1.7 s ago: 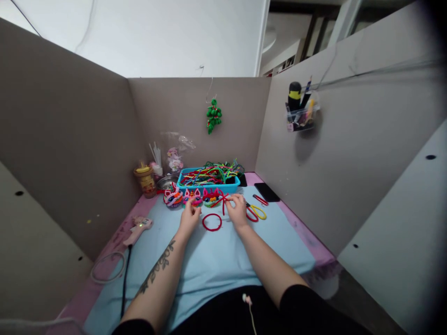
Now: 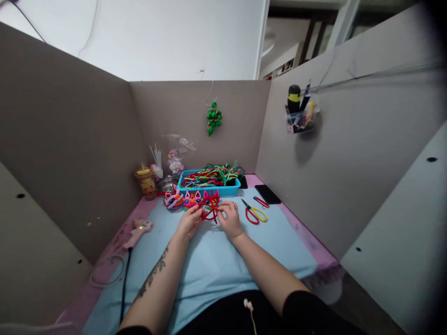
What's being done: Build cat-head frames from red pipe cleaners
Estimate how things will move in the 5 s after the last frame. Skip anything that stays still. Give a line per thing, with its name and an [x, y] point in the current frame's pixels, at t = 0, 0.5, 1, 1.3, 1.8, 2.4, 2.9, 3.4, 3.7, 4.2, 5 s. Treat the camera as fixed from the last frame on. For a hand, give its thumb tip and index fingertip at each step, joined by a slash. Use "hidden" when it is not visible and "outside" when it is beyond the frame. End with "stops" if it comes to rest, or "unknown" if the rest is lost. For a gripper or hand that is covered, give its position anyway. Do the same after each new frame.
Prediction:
red pipe cleaner ring: [208, 211] [208, 213] [208, 214] [211, 206] [206, 218] [208, 218] [207, 219] [207, 222] [207, 223] [207, 224] [211, 226]
red pipe cleaner star: [213, 207] [210, 212] [212, 210] [213, 207] [209, 214] [209, 212] [209, 214] [207, 220] [208, 222] [208, 223] [211, 226]
left hand: [203, 210]/[200, 206] [202, 206]/[200, 210] [203, 210]/[202, 209] [209, 217]/[205, 204] [204, 208]/[200, 198] [209, 212]/[205, 201] [207, 210]/[203, 204] [208, 214]/[204, 207] [209, 216]/[203, 211] stops
right hand: [220, 211]/[217, 211] [217, 213]/[213, 213] [218, 212]/[215, 212] [222, 210]/[220, 211] [216, 212]/[214, 208] [214, 212]/[212, 214] [211, 215]/[210, 215] [215, 216]/[207, 212] [214, 215]/[207, 213] stops

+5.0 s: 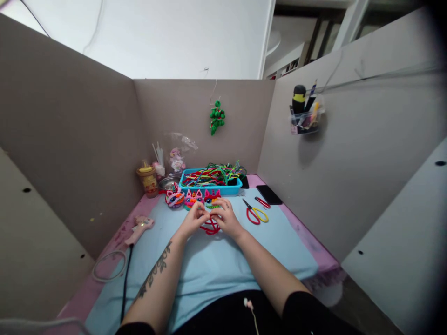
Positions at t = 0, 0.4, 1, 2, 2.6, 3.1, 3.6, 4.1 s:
red pipe cleaner ring: [212, 224] [210, 224] [211, 224] [207, 209] [204, 212] [207, 209] [205, 210] [202, 209]
red pipe cleaner star: [212, 224] [212, 226] [212, 223] [209, 209] [208, 212] [210, 211] [208, 210] [204, 212]
left hand: [210, 215]/[204, 211] [211, 214]/[205, 211] [211, 215]/[211, 218] [203, 208]/[203, 209] [203, 208]/[203, 209] [201, 206]/[201, 203] [201, 203]/[201, 208] [196, 203]/[197, 208]
right hand: [213, 215]/[209, 215] [212, 215]/[209, 215] [214, 212]/[212, 216] [223, 203]/[220, 201] [209, 214]/[212, 219] [212, 209]/[214, 215] [210, 213]/[212, 216] [215, 209]/[213, 207]

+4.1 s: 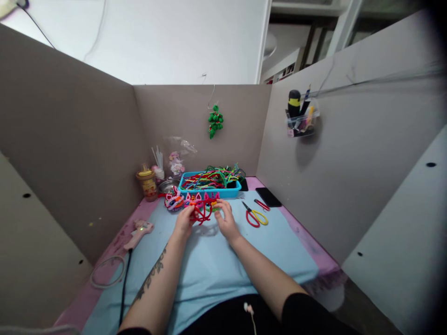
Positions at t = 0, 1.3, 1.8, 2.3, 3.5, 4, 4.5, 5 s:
red pipe cleaner ring: [202, 212] [203, 217] [203, 220] [213, 214] [202, 210] [202, 211] [202, 213] [209, 218]
red pipe cleaner star: [204, 216] [200, 221] [201, 223] [213, 213] [203, 207] [203, 208] [205, 210] [211, 216]
left hand: [196, 206]/[196, 211] [197, 207]/[198, 211] [200, 209]/[198, 214] [198, 206]/[205, 209] [195, 206]/[194, 208] [194, 206]/[193, 209] [197, 206]/[195, 211] [207, 214]/[207, 217]
right hand: [215, 212]/[213, 210] [208, 220]/[208, 222] [209, 221]/[207, 215] unknown

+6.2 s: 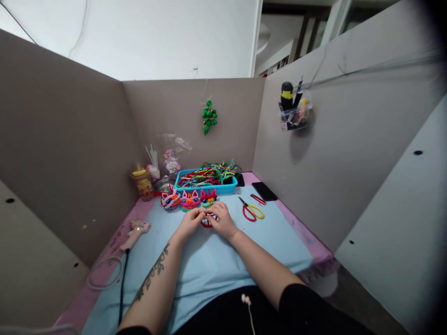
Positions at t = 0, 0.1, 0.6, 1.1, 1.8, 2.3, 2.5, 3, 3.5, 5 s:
red pipe cleaner ring: [207, 221] [208, 221] [208, 226] [208, 227] [209, 228] [209, 215] [210, 216] [201, 212] stops
red pipe cleaner star: [207, 220] [208, 220] [208, 226] [208, 228] [210, 229] [207, 221] [208, 221] [205, 212] [204, 212] [200, 214]
left hand: [206, 213]/[207, 217] [206, 213]/[206, 217] [205, 214]/[206, 216] [204, 214]/[205, 216] [206, 213]/[207, 216] [199, 206]/[203, 207] [203, 209]/[205, 211] [196, 206]/[197, 208] [198, 209]/[199, 208] [198, 206]/[202, 208]
right hand: [207, 215]/[204, 213] [207, 216]/[203, 213] [206, 215]/[204, 214] [206, 215]/[206, 217] [207, 217]/[208, 217] [213, 210]/[216, 211] [214, 211]/[215, 211] [213, 209]/[213, 204] [208, 213]/[209, 212] [207, 220]/[209, 221]

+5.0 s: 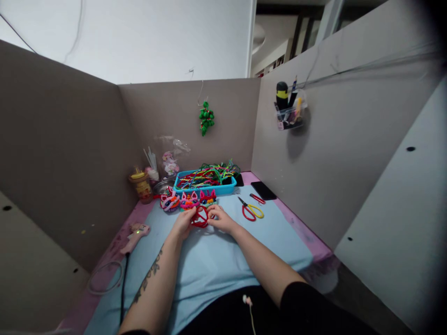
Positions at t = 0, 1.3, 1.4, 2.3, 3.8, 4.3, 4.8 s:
red pipe cleaner star: [200, 215] [202, 214] [202, 215] [204, 217] stops
right hand: [206, 221]/[208, 222] [215, 205]/[212, 205] [215, 206]/[212, 206] [212, 210]/[214, 211] [215, 208]/[218, 206] stops

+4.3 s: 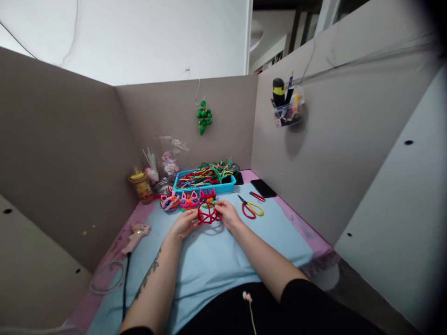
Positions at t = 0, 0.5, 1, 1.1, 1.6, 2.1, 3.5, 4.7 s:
left hand: [201, 212]/[201, 212] [198, 212]/[199, 210] [196, 208]/[194, 206] [195, 207]/[193, 206] [202, 210]/[200, 208] [204, 212]/[201, 208] [207, 217]/[201, 210] [203, 213]/[201, 214]
right hand: [214, 207]/[218, 205] [214, 208]/[215, 205] [213, 206]/[215, 206] [215, 203]/[216, 203] [206, 214]/[205, 213] [208, 212]/[208, 214] [210, 216]/[207, 217] [208, 213]/[209, 216]

